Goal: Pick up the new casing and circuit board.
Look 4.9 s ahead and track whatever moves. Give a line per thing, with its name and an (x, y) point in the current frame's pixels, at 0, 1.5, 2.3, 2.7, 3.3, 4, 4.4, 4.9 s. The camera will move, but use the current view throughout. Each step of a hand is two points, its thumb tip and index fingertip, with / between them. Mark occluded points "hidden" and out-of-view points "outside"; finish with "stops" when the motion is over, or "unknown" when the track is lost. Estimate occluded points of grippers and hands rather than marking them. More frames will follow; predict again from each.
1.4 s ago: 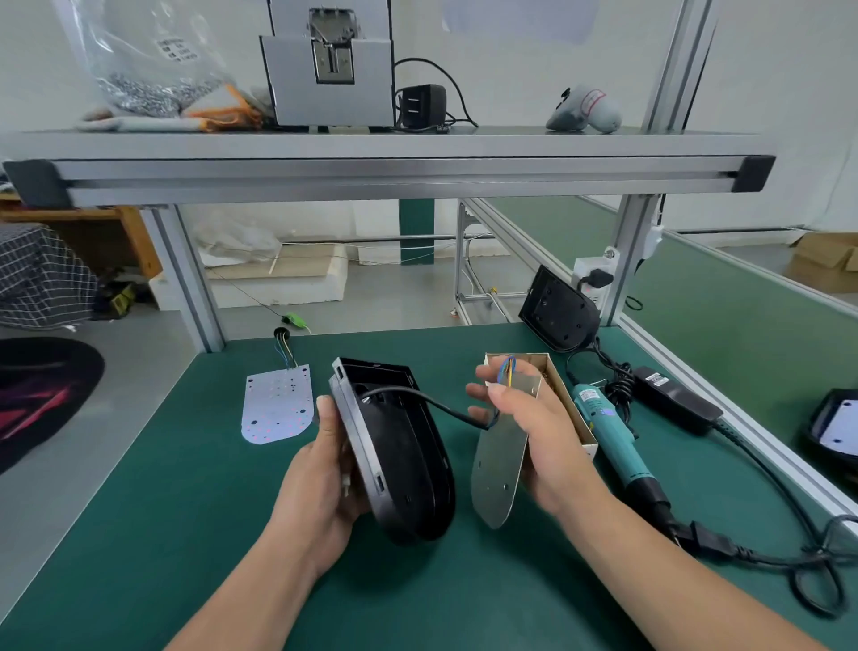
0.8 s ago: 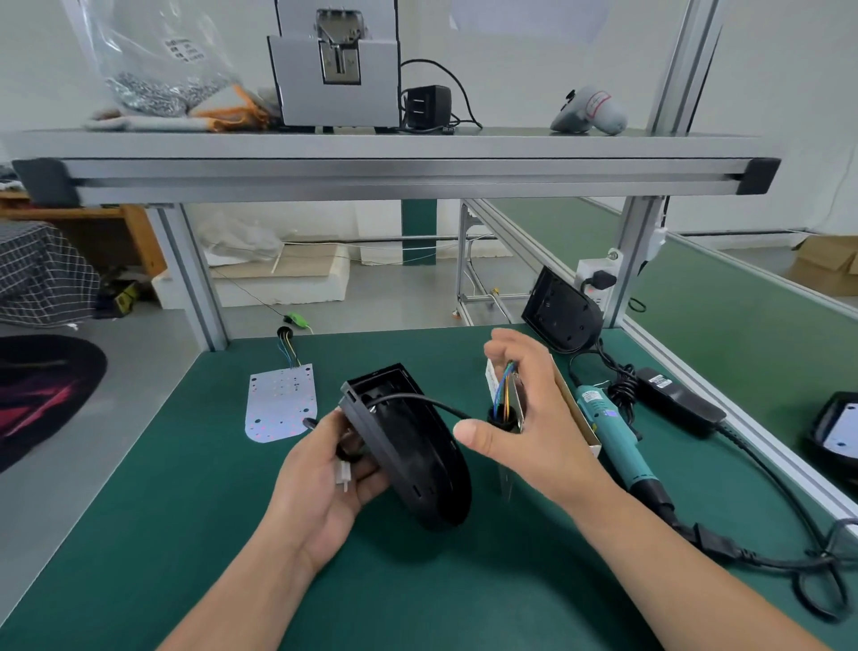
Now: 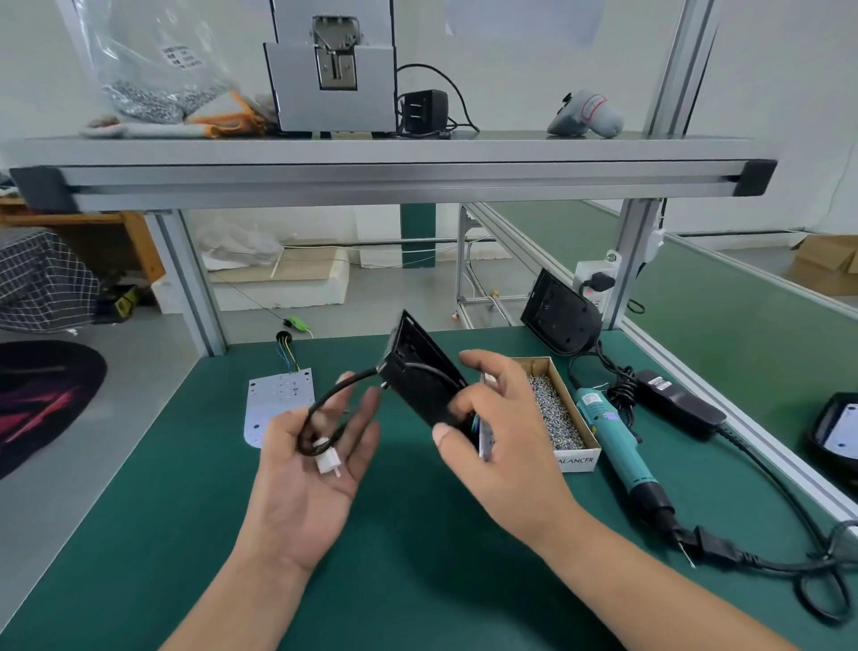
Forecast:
black plastic lamp casing: (426, 383) (398, 414) (416, 457) (413, 461) (406, 440) (420, 456) stops
white LED circuit board with cable: (485, 423) hidden (445, 429) (440, 433) hidden hidden hidden hidden
left hand: (321, 406)/(319, 434) (358, 433)/(373, 441) (354, 401)/(408, 419) (358, 399)/(410, 415) (424, 466)/(391, 380) (431, 473)/(404, 389) stops
right hand: (439, 430)/(455, 429) (447, 401)/(418, 389) (405, 418)/(397, 393) (397, 422)/(400, 401) (409, 421)/(393, 400) (409, 421)/(421, 432) (413, 425)/(405, 417) (409, 424)/(409, 430)

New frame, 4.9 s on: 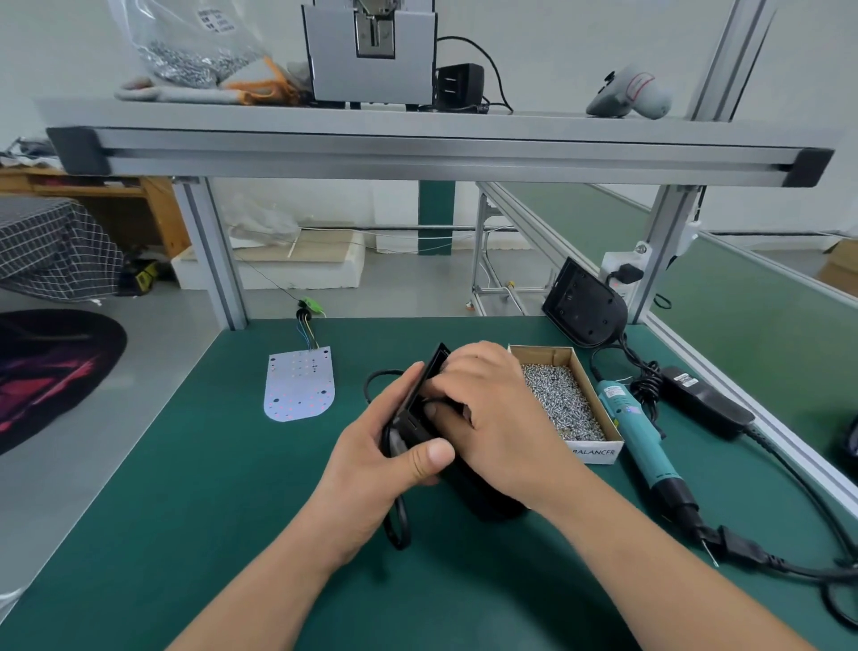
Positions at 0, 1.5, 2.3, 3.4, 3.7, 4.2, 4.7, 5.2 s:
black plastic lamp casing: (440, 435) (437, 414) (459, 431) (462, 453) (456, 450) (448, 454) (446, 459) (446, 462)
white LED circuit board with cable: hidden (468, 418) (495, 461) (460, 451) (456, 447) (449, 453) (445, 457) (446, 461)
left hand: (452, 451)/(427, 369) (399, 409)/(421, 408) (461, 443)/(436, 390) (435, 438)/(437, 415) (430, 439)/(430, 414) (421, 421)/(433, 402) (417, 413)/(428, 404) (415, 408)/(424, 411)
right hand: (432, 404)/(432, 410) (421, 441)/(442, 341) (433, 394)/(470, 356) (467, 392)/(483, 362) (456, 387)/(473, 358) (457, 392)/(459, 377) (456, 392)/(459, 380) (458, 394)/(458, 384)

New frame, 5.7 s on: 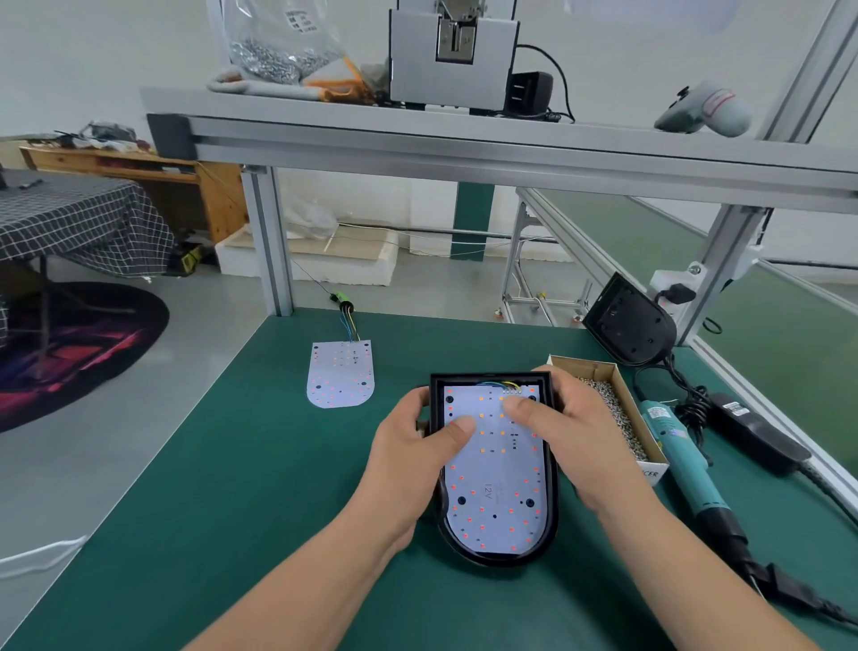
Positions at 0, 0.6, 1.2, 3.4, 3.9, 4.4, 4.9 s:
black plastic lamp casing: (493, 467) (496, 474) (475, 462) (479, 482) (487, 483) (481, 491) (447, 469)
white LED circuit board with cable: (493, 467) (503, 474) (482, 460) (486, 479) (494, 480) (486, 488) (434, 466)
left hand: (472, 419)/(461, 398) (478, 428)/(484, 414) (463, 417)/(470, 409) (473, 408)/(478, 394) (478, 419)/(481, 406) (475, 427)/(479, 407) (427, 397)/(462, 396)
right hand: (510, 402)/(505, 387) (538, 370)/(510, 383) (515, 423)/(519, 438) unknown

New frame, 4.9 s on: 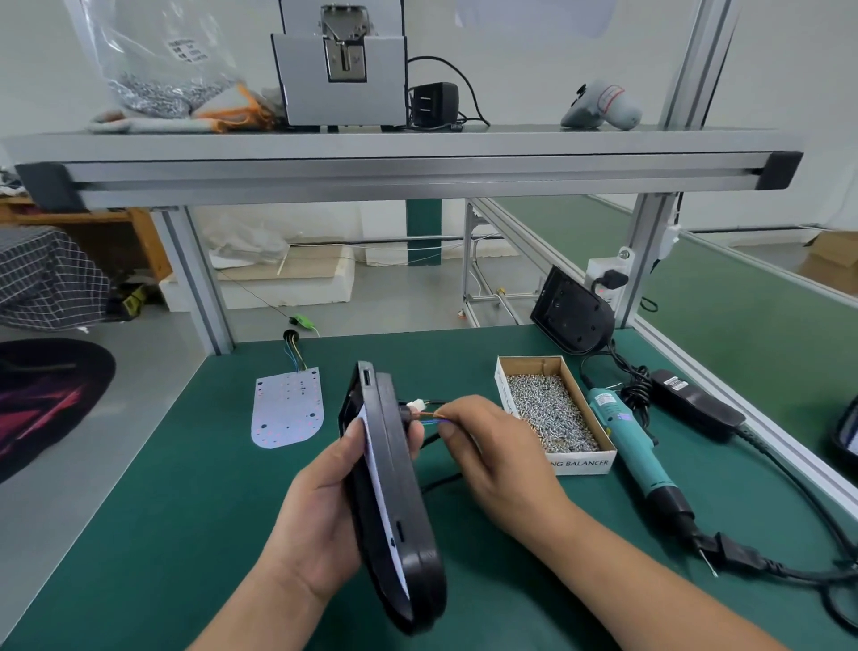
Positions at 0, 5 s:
black plastic lamp casing: (394, 497) (401, 518)
left hand: (367, 425)/(401, 418) (402, 456)/(420, 456)
right hand: (446, 421)/(440, 425) (418, 446)/(412, 418)

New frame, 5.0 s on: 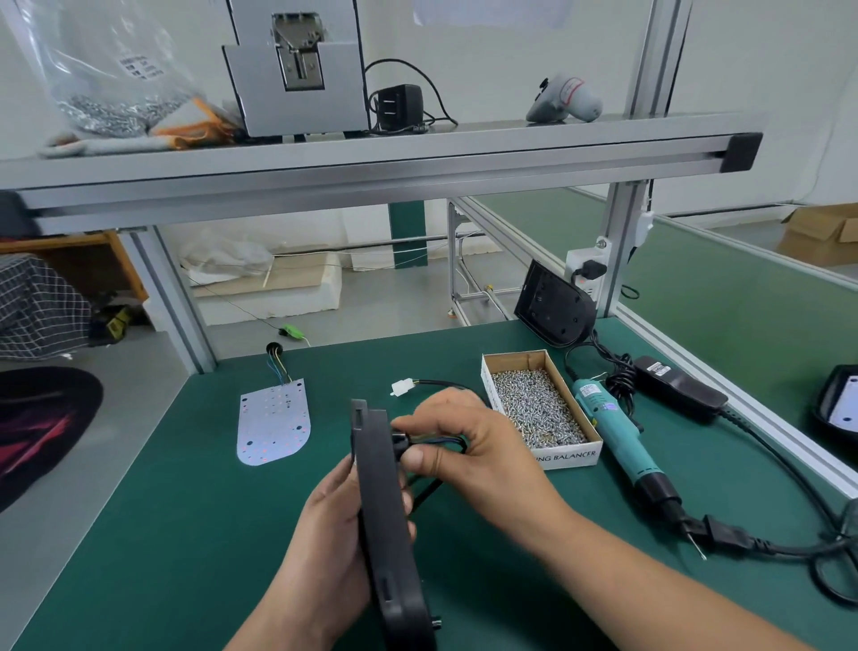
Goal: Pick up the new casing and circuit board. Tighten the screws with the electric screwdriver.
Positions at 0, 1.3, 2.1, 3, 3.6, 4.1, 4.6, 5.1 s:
black plastic lamp casing: (389, 526) (439, 557) (420, 533) (425, 554) (436, 557) stops
white LED circuit board with cable: hidden (440, 557) (423, 534) (425, 557) (440, 563) stops
teal electric screwdriver: (625, 444) (625, 444) (625, 444) (633, 449) (639, 451) (667, 379) (662, 387) (667, 386)
left hand: (386, 463)/(405, 462) (407, 476)/(416, 472) (388, 460)/(390, 477) (396, 487)/(404, 448) (397, 462)/(384, 427) (521, 421)/(524, 418) (559, 434)/(561, 432) (553, 415)/(562, 425)
right hand: (401, 452)/(392, 425) (444, 412)/(425, 444) (453, 445)/(448, 454) (556, 414)/(557, 412) (620, 465)/(632, 442) (645, 384)/(623, 374) (630, 386)/(614, 372) (632, 387)/(614, 368)

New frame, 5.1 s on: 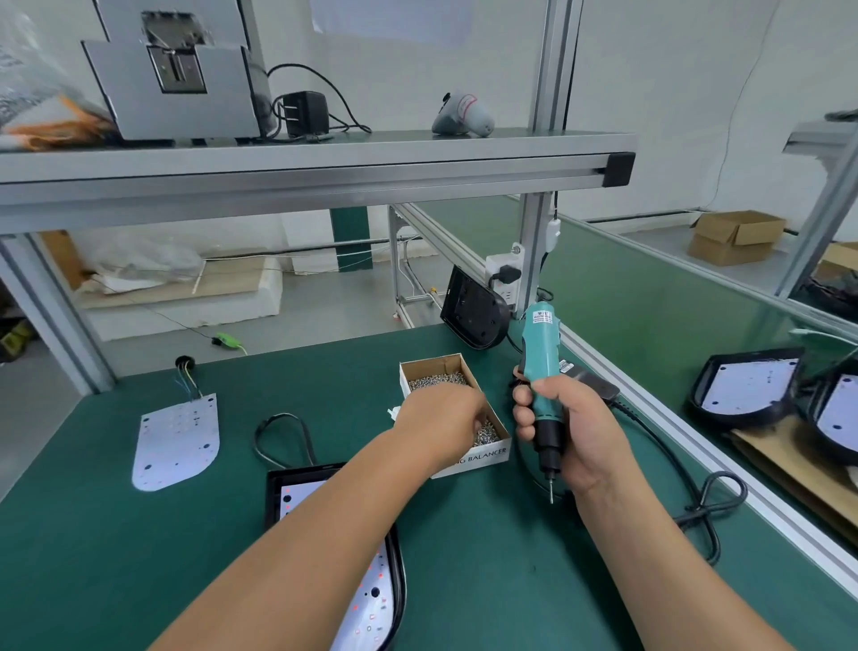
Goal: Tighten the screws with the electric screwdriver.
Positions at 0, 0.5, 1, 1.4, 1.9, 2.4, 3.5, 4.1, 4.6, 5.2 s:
white LED circuit board with cable: (359, 577) (359, 577) (359, 577) (359, 577) (359, 577) (359, 577) (359, 577) (359, 577) (339, 563) (339, 564)
teal electric screwdriver: (544, 385) (548, 384) (589, 373) (506, 373) (434, 380) (418, 395) (429, 416) (418, 428) (380, 471) (360, 480)
small silver screw: hidden hidden (379, 391) (317, 481) (321, 504) (332, 517) (343, 511) (338, 562) (321, 626) (307, 642)
left hand: (464, 416)/(473, 425) (466, 403)/(473, 406) (390, 389)/(392, 387) (315, 503)/(307, 494) (310, 520)/(326, 504) (322, 531)/(339, 512) (328, 517)/(341, 500) (278, 482)/(269, 497) (307, 542)/(284, 520) (308, 544)/(282, 522)
right hand: (527, 386)/(515, 369) (532, 385)/(522, 368) (563, 349)/(560, 355) (480, 343)/(476, 338) (430, 329)/(425, 336) (415, 351)/(408, 352) (419, 365)/(415, 371) (402, 389)/(404, 389) (356, 450)/(355, 444) (337, 469)/(336, 459)

